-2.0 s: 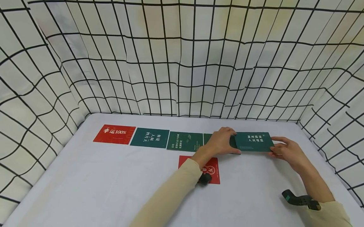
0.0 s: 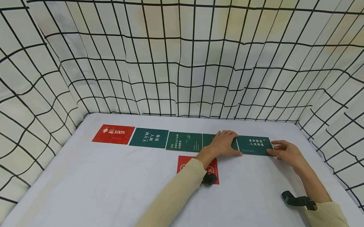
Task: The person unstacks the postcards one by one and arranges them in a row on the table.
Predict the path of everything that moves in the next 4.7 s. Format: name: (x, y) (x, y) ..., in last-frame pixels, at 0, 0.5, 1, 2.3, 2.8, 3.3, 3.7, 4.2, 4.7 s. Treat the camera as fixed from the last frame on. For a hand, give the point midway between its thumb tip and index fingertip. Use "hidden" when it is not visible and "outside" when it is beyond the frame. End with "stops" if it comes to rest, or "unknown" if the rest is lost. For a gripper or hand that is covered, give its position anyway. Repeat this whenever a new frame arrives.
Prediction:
left hand: (232, 144) (233, 142) (227, 144) (192, 152) (189, 158) (187, 163) (186, 168) stops
right hand: (263, 146) (259, 142) (245, 139) (217, 152) (208, 156) (203, 163) (199, 170) stops

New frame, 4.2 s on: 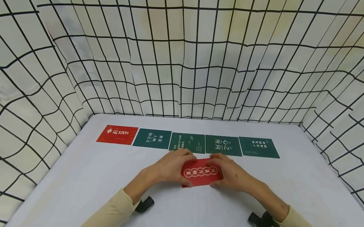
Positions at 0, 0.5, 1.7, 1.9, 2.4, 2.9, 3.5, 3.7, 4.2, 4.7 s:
red postcard with circled characters: (201, 172) (202, 172) (206, 167) (207, 164) (210, 157) (214, 153) (219, 148) (219, 148) (222, 146) (223, 145)
left hand: (188, 171) (188, 171) (191, 167) (192, 163) (195, 157) (198, 153) (202, 148) (202, 148) (203, 145) (203, 145)
right hand: (200, 174) (201, 173) (206, 159) (208, 156) (213, 150) (220, 146) (226, 144) (227, 143) (230, 142) (232, 142)

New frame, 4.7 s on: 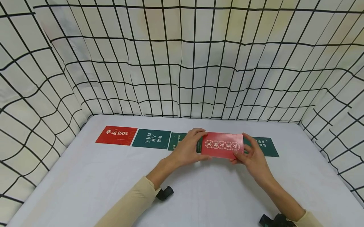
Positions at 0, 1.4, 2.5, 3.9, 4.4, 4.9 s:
red postcard with circled characters: (222, 145) (236, 140) (249, 138) (263, 138) (268, 139) (274, 140)
left hand: (202, 145) (216, 140) (224, 138) (237, 140) (242, 142) (249, 147)
right hand: (231, 141) (244, 139) (258, 138) (273, 139) (276, 142) (282, 142)

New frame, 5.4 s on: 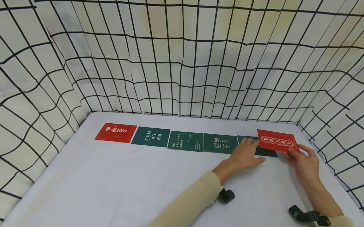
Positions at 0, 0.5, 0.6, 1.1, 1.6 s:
red postcard with circled characters: (278, 142) (282, 143) (283, 143) (287, 144) (290, 145)
left hand: (254, 150) (257, 150) (259, 150) (263, 152) (268, 155)
right hand: (286, 144) (290, 145) (291, 145) (296, 146) (300, 147)

